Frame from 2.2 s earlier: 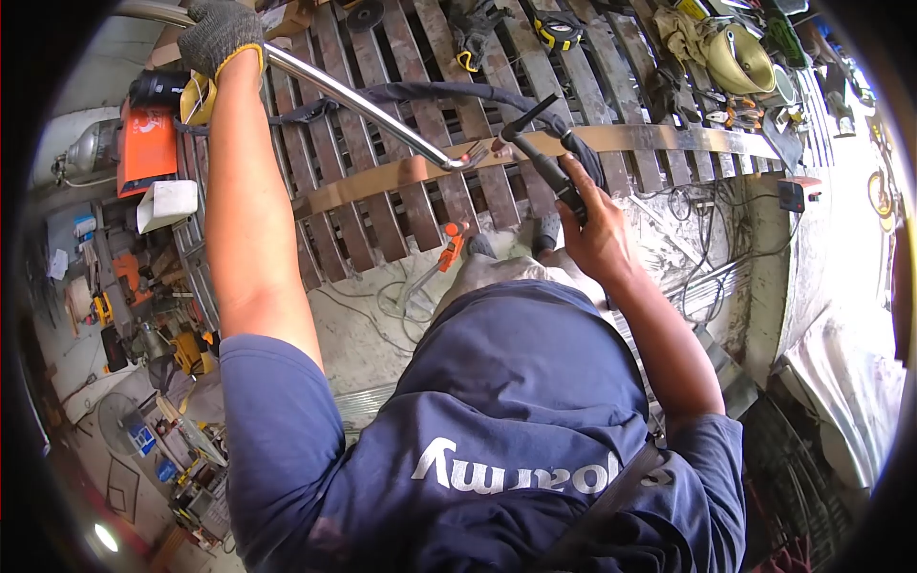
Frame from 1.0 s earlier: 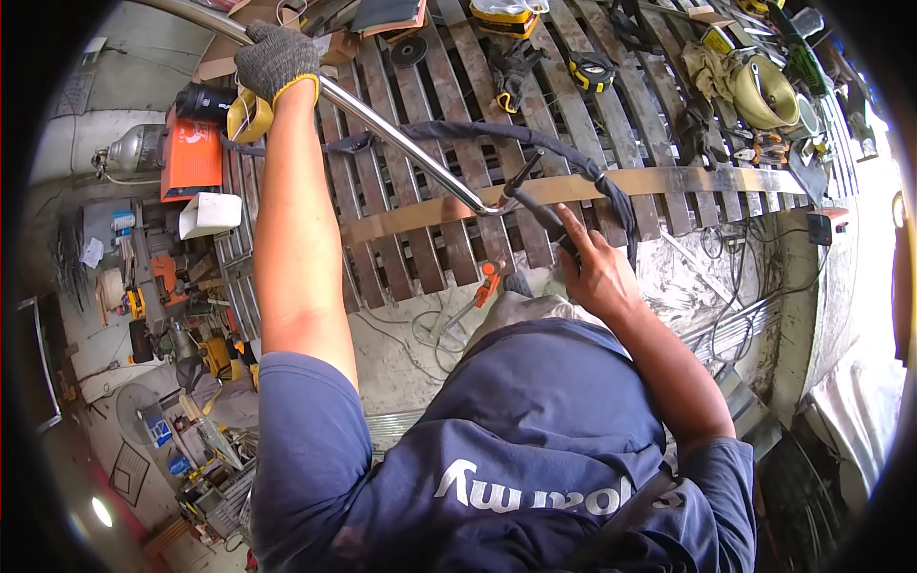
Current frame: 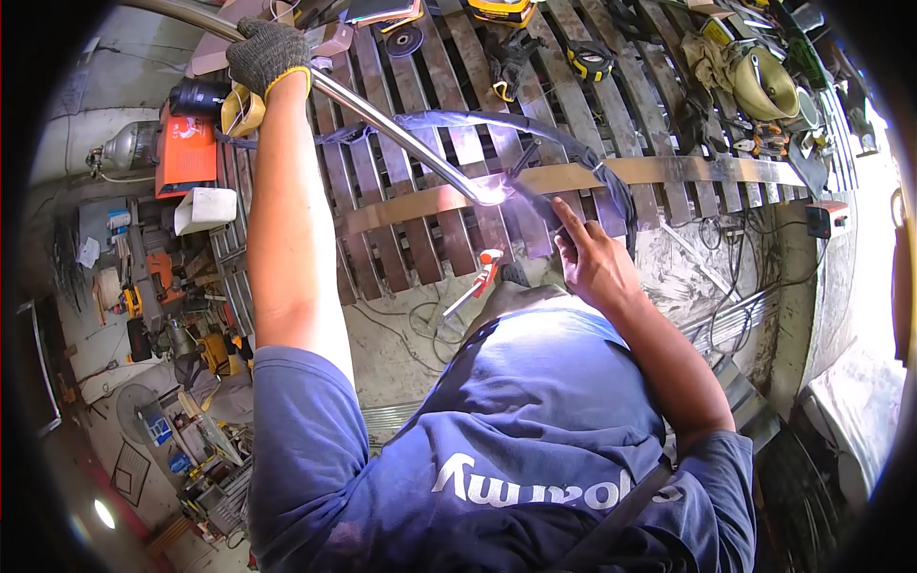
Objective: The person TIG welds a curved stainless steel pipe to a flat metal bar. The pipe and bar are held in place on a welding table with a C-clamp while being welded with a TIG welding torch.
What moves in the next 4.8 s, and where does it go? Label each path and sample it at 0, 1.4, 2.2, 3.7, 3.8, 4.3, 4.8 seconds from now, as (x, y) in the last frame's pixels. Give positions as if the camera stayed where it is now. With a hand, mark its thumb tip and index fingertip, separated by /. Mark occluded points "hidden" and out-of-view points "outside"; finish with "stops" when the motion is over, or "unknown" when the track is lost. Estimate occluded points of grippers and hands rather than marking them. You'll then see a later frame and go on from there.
curved stainless steel pipe: (322, 82) (321, 85) (311, 101) (361, 198) (360, 196) (397, 183) (458, 184)
black TIG welding torch: (543, 208) (545, 210) (574, 207) (633, 194) (640, 192) (656, 187) (646, 264)
left hand: (274, 23)/(251, 40) (276, 31)/(257, 41) (263, 49)/(256, 59) (329, 192)/(331, 198) (335, 194)/(332, 198) (389, 158)/(373, 152) (446, 194)/(443, 182)
right hand: (561, 244)/(557, 199) (563, 248)/(564, 197) (586, 247)/(606, 192) (630, 232)/(673, 189) (633, 239)/(675, 196) (658, 220)/(690, 182) (632, 295)/(681, 270)

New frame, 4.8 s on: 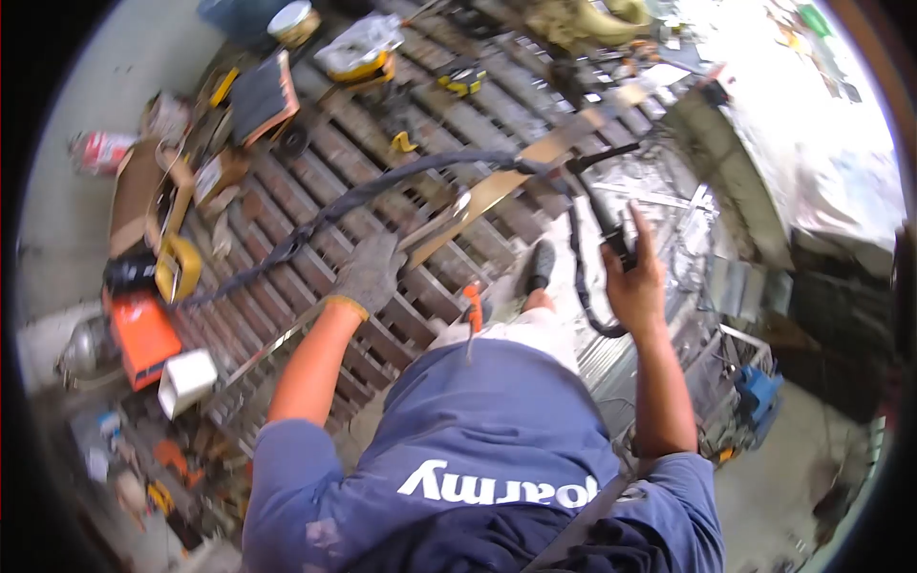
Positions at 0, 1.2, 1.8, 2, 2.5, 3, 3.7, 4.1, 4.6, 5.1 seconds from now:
curved stainless steel pipe: (407, 244) (432, 260) (431, 261) (431, 260) (432, 259) (431, 258) (431, 261) (411, 255) (406, 257) (418, 257)
black TIG welding torch: (603, 215) (520, 262) (519, 264) (514, 258) (508, 255) (506, 253) (511, 258) (550, 266) (553, 264) (559, 270)
left hand: (401, 257)/(393, 249) (431, 273)/(415, 263) (430, 271)/(417, 265) (431, 272)/(417, 266) (429, 270)/(417, 264) (430, 270)/(418, 261) (425, 274)/(417, 261) (412, 270)/(405, 257) (396, 236)/(375, 273) (416, 242)/(400, 275)
right hand: (606, 248)/(633, 202) (504, 295)/(546, 275) (505, 298)/(545, 277) (502, 293)/(542, 269) (498, 292)/(532, 264) (497, 291)/(525, 261) (500, 294)/(544, 270) (530, 298)/(582, 287) (533, 296)/(584, 285) (539, 300)/(590, 291)

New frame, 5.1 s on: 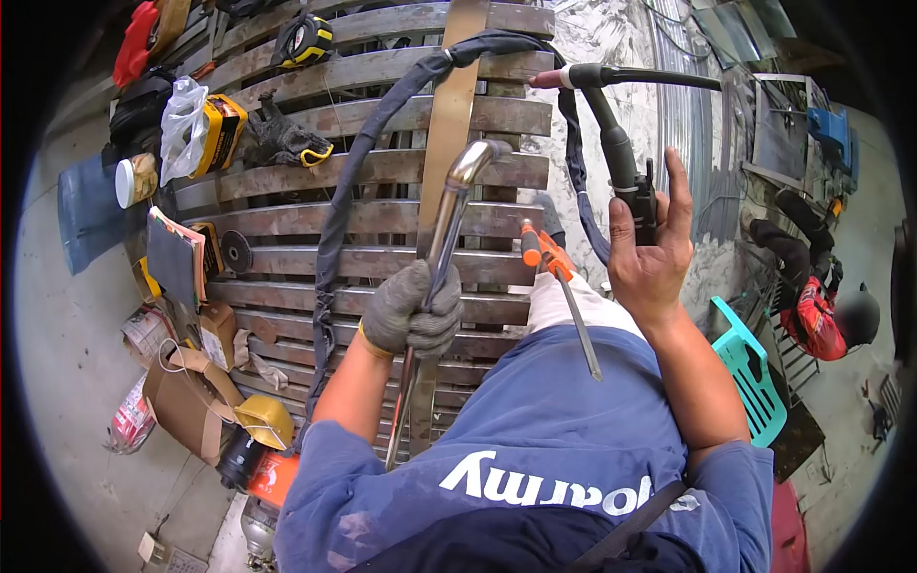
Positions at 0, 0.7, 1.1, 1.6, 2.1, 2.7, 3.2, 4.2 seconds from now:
curved stainless steel pipe: (436, 272) (447, 253) (440, 236) (411, 313) (387, 305) (387, 305) (387, 305) (436, 351)
black TIG welding torch: (618, 150) (612, 136) (661, 81) outside outside (380, 66) stops
left hand: (417, 261)/(435, 308) (460, 265)/(437, 274) (453, 258)/(427, 259) (457, 327)/(394, 325) (566, 388)/(517, 411) (525, 456)/(497, 470) (446, 482)/(429, 480) (403, 541)/(405, 540)
right hand: (618, 204)/(673, 152) (613, 191)/(669, 138) (681, 152)/(727, 75) outside outside (406, 157)/(290, 177) (432, 450)/(387, 443) (459, 537)/(447, 543)

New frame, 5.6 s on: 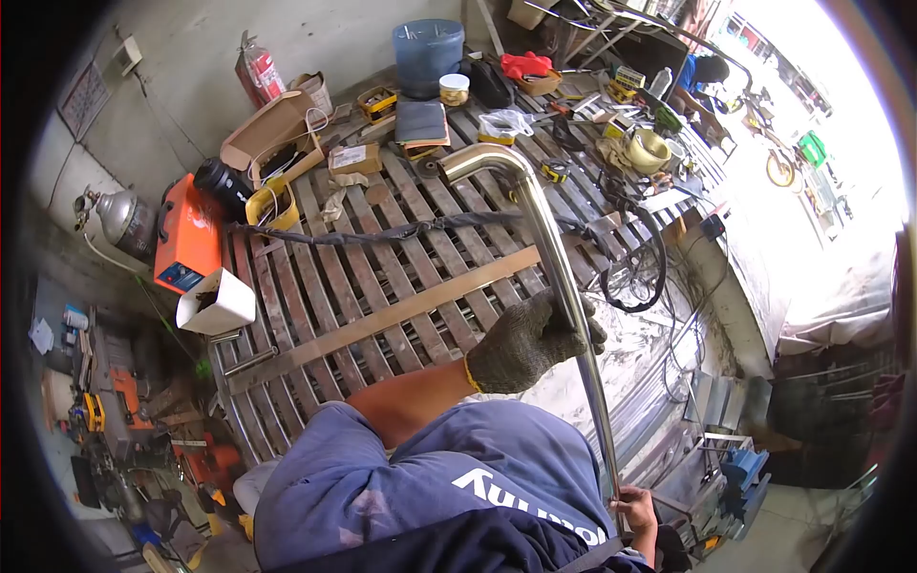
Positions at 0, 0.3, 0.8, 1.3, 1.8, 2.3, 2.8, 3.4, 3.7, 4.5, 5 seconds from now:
curved stainless steel pipe: (576, 315) (573, 330) (548, 249) (585, 138) (407, 384) (359, 330) (451, 287) (436, 298) (428, 312) (440, 284) (444, 276)
black TIG welding torch: (616, 193) (616, 193) (616, 193) (616, 193) (616, 193) (616, 193) (616, 193) (616, 193) (645, 195) (647, 178) (688, 224)
left hand: (580, 342)/(586, 314) (595, 353)/(582, 321) (579, 307)/(600, 296) (522, 283)/(505, 281) (541, 380)/(515, 370) (426, 341)/(423, 324) (466, 291)/(443, 292) (470, 290)/(450, 292) (477, 300)/(452, 293) (464, 272)/(455, 264) (463, 267)/(453, 257)
right hand: (609, 505)/(612, 496) (606, 510)/(609, 503) (588, 417)/(605, 431) (458, 399)/(453, 394) (453, 406)/(444, 394) (513, 387)/(522, 389) (559, 396)/(564, 399) (649, 292)/(659, 284) (638, 217)/(652, 199) (650, 201)/(650, 185) (692, 291)/(714, 271)

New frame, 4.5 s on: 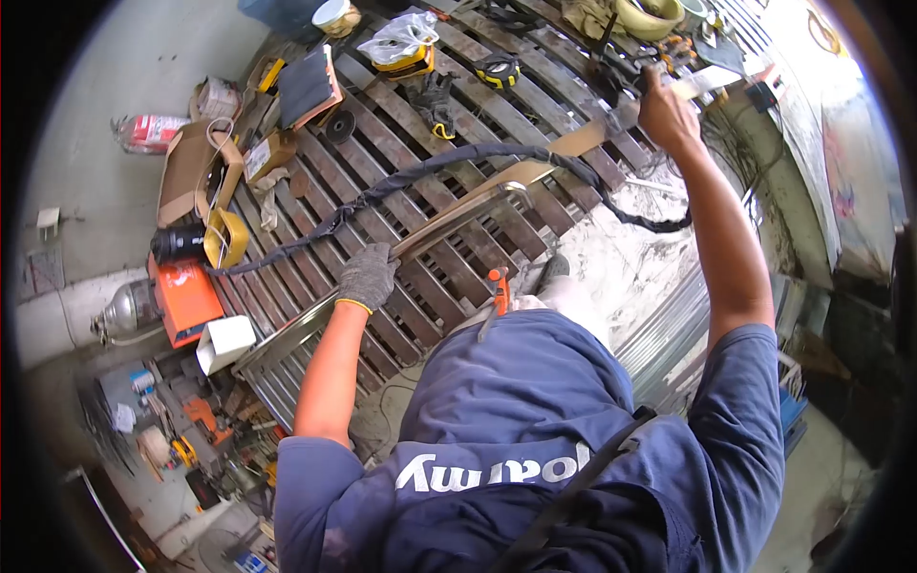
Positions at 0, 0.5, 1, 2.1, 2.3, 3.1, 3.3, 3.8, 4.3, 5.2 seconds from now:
curved stainless steel pipe: (401, 249) (400, 240) (413, 238) (438, 215) stops
black TIG welding torch: (630, 77) (716, 254) (715, 370) (570, 241) (570, 239) (561, 239) (563, 232) (566, 227) (538, 251) (540, 244)
left hand: (396, 262)/(386, 254) (395, 255)/(384, 242) (418, 270)/(407, 250) (549, 258)/(556, 265) (552, 260)/(560, 265) (547, 244)/(558, 256) (549, 242)/(560, 253) (531, 262)/(550, 248) (534, 284)/(557, 269) (532, 270)/(548, 263)
right hand: (653, 100)/(650, 71) (709, 290)/(750, 267) (688, 392)/(737, 390) (556, 267)/(587, 242) (558, 269)/(589, 243) (549, 267)/(579, 241) (550, 262)/(580, 237) (562, 255)/(584, 223) (551, 281)/(548, 255) (551, 272)/(549, 253)

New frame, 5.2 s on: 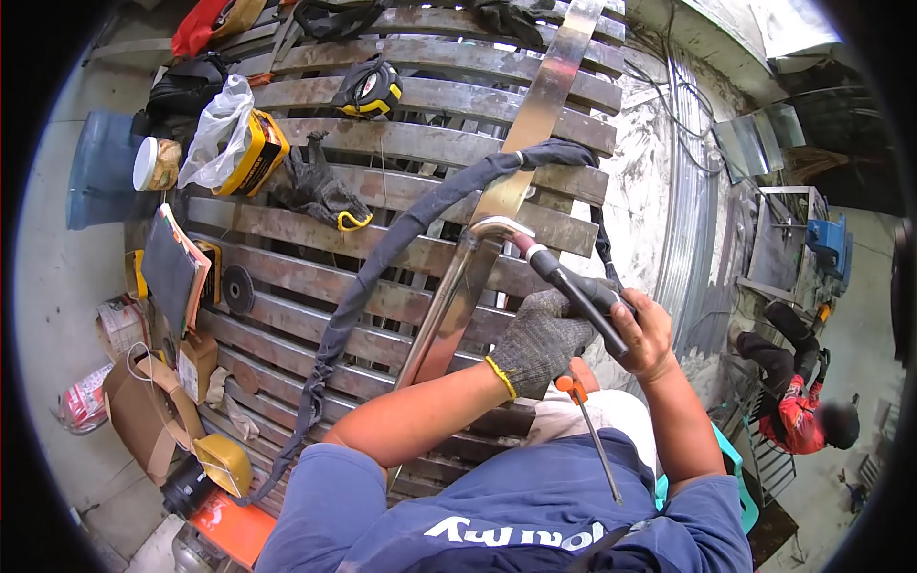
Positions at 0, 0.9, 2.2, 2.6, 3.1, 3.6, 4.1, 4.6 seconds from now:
left hand: (594, 331)/(603, 304) (574, 312)/(580, 304) (565, 323)/(581, 302) (575, 326)/(584, 304) (575, 314)/(582, 301) (570, 319)/(583, 305) (572, 314)/(588, 300) (570, 308)/(584, 295)
right hand: (608, 309)/(610, 302) (599, 313)/(591, 302) (596, 313)/(589, 300) (597, 311)/(591, 297) (594, 309)/(595, 293) (597, 309)/(603, 290) (598, 310)/(603, 289) (595, 307)/(606, 283)

